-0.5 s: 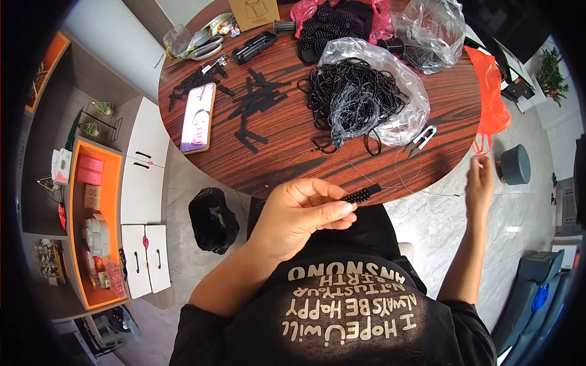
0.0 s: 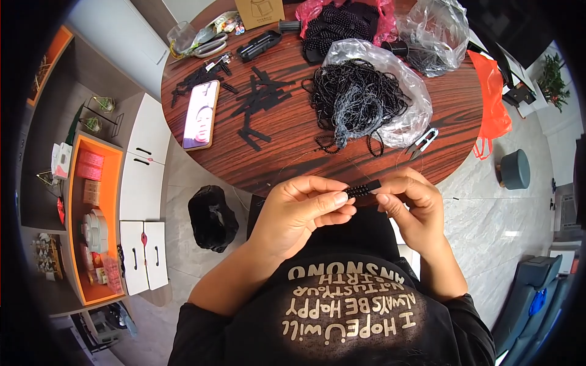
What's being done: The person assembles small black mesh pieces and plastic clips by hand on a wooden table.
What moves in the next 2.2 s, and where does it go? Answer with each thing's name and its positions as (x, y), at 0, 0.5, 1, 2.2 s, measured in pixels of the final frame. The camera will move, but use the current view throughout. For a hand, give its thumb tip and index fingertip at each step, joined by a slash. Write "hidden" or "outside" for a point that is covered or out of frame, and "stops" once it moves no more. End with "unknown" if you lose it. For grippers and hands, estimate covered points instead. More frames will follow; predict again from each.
black beaded hair clip: (362, 189) (371, 196) (379, 221) (297, 135)
needle with thin thread: (385, 183) (380, 187) (375, 189) (413, 195)
left hand: (335, 198)/(341, 187) (344, 204)/(350, 193) (351, 221)/(358, 211) (294, 151)/(290, 142)
right hand: (380, 199)/(377, 195) (375, 205)/(374, 204) (369, 217)/(370, 213) (498, 217)/(499, 216)

